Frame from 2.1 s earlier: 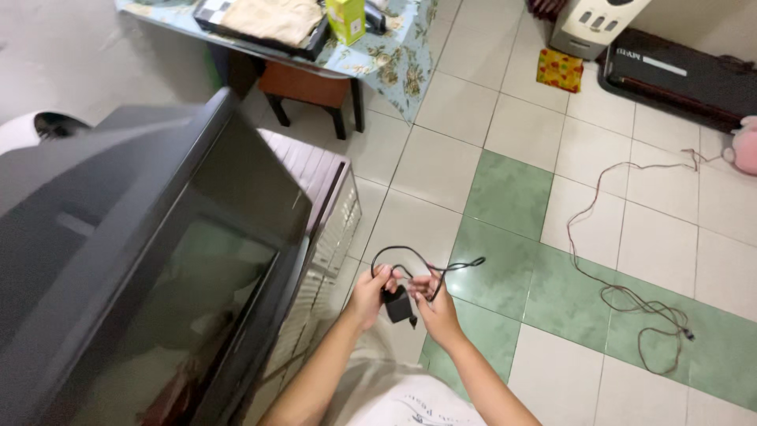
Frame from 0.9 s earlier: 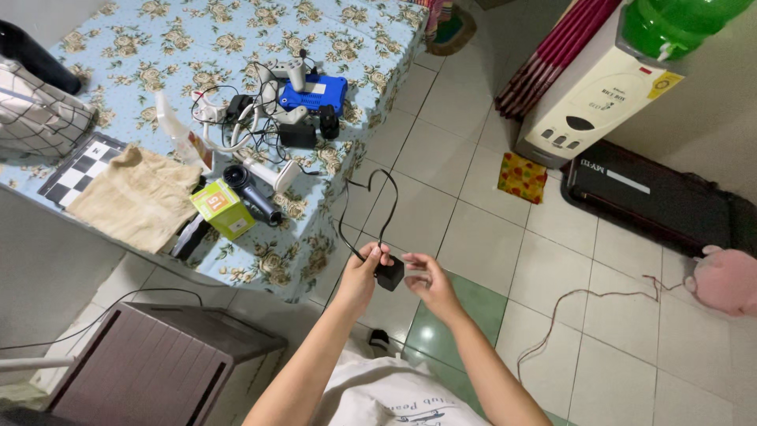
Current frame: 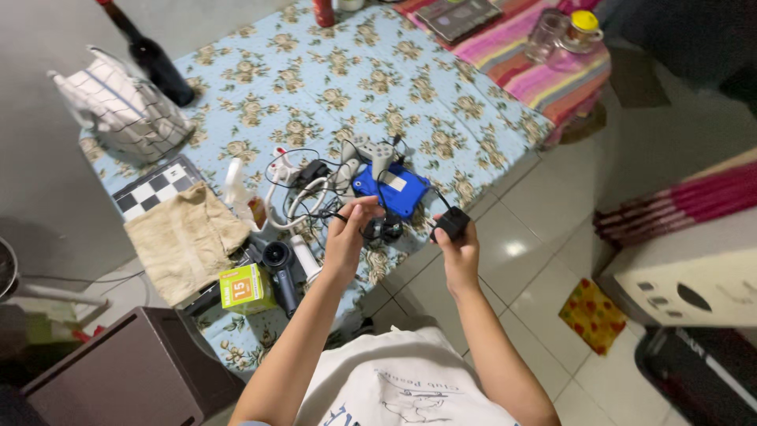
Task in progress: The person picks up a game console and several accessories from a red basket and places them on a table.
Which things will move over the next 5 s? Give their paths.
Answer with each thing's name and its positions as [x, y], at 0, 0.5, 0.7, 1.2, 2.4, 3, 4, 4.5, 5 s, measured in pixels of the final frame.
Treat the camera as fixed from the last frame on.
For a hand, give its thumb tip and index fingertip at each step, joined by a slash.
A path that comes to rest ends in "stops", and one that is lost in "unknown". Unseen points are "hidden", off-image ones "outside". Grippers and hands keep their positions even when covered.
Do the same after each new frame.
black power adapter with cord: [451, 224] [399, 161] [388, 157] [366, 162] [376, 175] hidden hidden hidden hidden
left hand: [359, 207]/[376, 203] [332, 208]/[327, 214] [316, 210]/[307, 210] [340, 211]/[308, 208] [240, 384]/[192, 406] outside outside outside outside
right hand: [439, 231]/[448, 216] [392, 178]/[396, 160] [381, 177]/[386, 157] [378, 168]/[373, 156] [274, 257]/[262, 225] outside outside outside outside

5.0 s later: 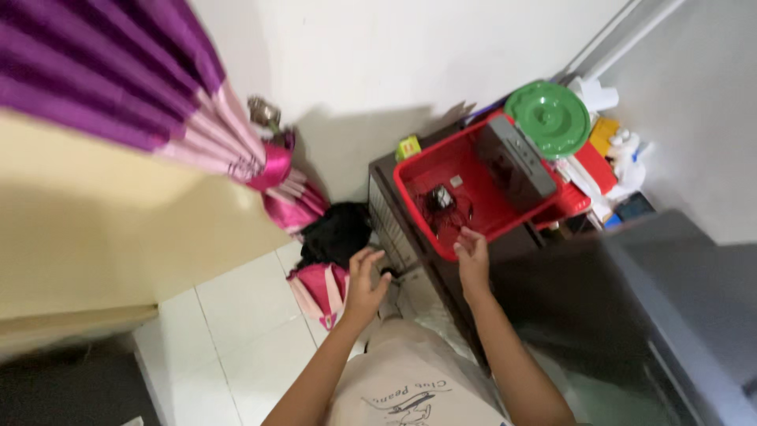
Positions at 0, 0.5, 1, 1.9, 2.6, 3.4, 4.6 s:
thin black cable: [448, 217] [448, 217] [449, 216] [484, 208] [479, 215] [453, 237] outside
left hand: [389, 276]/[381, 253] [410, 212]/[410, 195] [443, 185]/[451, 173] [445, 202]/[446, 199] [468, 194]/[475, 194] [471, 181]/[461, 194] outside
right hand: [457, 243]/[464, 231] [434, 206]/[437, 202] [461, 202]/[464, 195] [533, 194]/[536, 194] [519, 193]/[515, 185] [497, 247]/[511, 245] outside

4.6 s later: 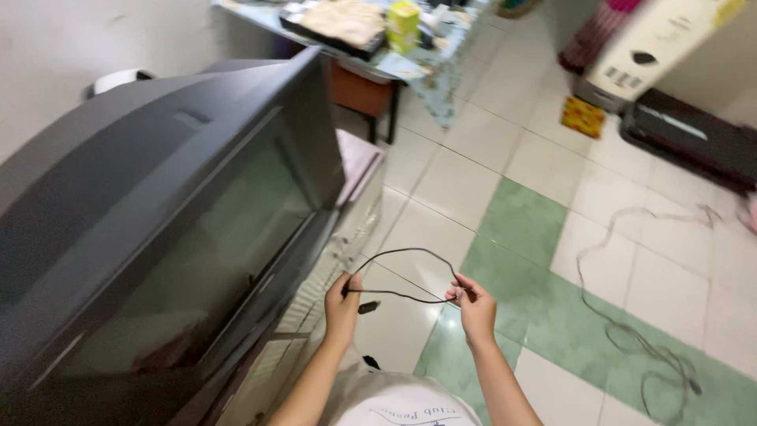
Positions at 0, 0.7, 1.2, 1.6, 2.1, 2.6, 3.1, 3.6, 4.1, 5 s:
thin black cable: [406, 251] [511, 117] [519, 44] outside outside outside outside outside outside hidden
left hand: [354, 274]/[356, 291] [491, 151]/[485, 148] [497, 69]/[493, 64] [529, 10]/[527, 24] outside outside outside outside outside [499, 109]/[494, 112]
right hand: [459, 289]/[456, 276] [497, 157]/[503, 128] [527, 87]/[521, 97] [573, 13]/[564, 23] outside outside outside outside outside [448, 88]/[437, 86]

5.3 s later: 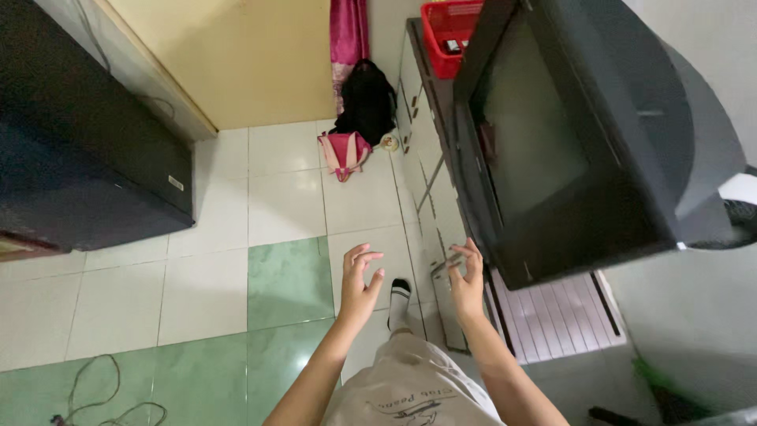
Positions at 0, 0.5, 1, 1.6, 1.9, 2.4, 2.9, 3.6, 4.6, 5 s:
black module with white label and red wires: [452, 46] [452, 46] [452, 46] [452, 46] [452, 46] [452, 46] [432, 48] [426, 39] [408, 32] [397, 81]
left hand: [382, 271]/[380, 256] [358, 145]/[358, 132] [337, 49]/[336, 39] outside outside [418, 3]/[422, 2] [427, 15]/[443, 10] [429, 4]/[430, 5] outside [382, 41]/[404, 50]
right hand: [450, 269]/[452, 250] [420, 142]/[423, 129] [399, 73]/[401, 62] [413, 32]/[420, 26] [420, 22]/[422, 19] [427, 32]/[432, 33] [429, 37]/[439, 36] [429, 27]/[435, 28] outside [399, 52]/[408, 52]

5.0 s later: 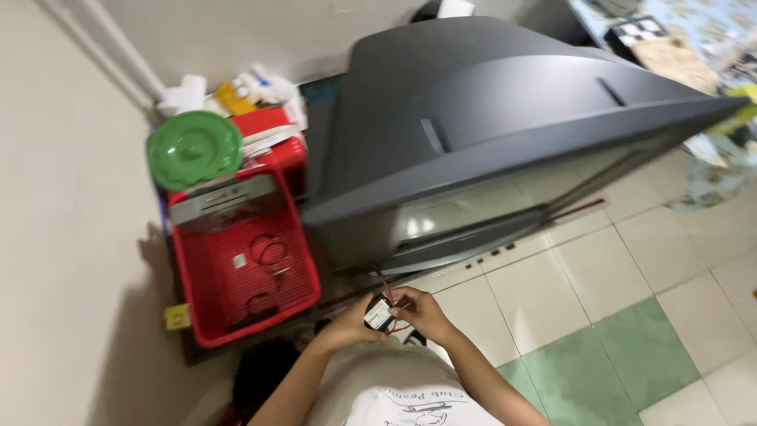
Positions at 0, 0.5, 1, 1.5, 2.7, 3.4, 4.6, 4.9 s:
black module with white label and red wires: [378, 314] [551, 300] [707, 274] outside outside outside outside outside
left hand: [382, 338]/[385, 305] [544, 303]/[539, 293] [695, 273]/[698, 252] outside outside outside outside outside
right hand: [392, 311]/[388, 298] [573, 313]/[576, 291] [732, 286]/[733, 272] outside outside outside outside outside

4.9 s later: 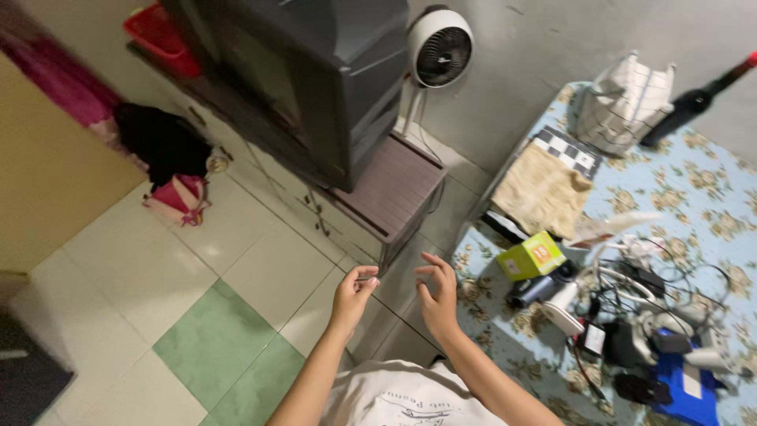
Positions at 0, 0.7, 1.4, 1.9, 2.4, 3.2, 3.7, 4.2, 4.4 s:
slim black battery holder with thin wires: hidden hidden hidden [154, 34] [154, 34] [154, 34] [155, 28] [151, 2] outside
left hand: [374, 281]/[376, 270] [163, 199]/[165, 193] [87, 83]/[87, 79] [32, 33]/[35, 29] [49, 10]/[54, 9] outside outside outside outside
right hand: [420, 285]/[417, 274] [246, 179]/[239, 171] [137, 54]/[131, 51] [100, 11]/[98, 7] [114, 5]/outside [132, 11]/[137, 10] [141, 17]/[150, 17] outside outside

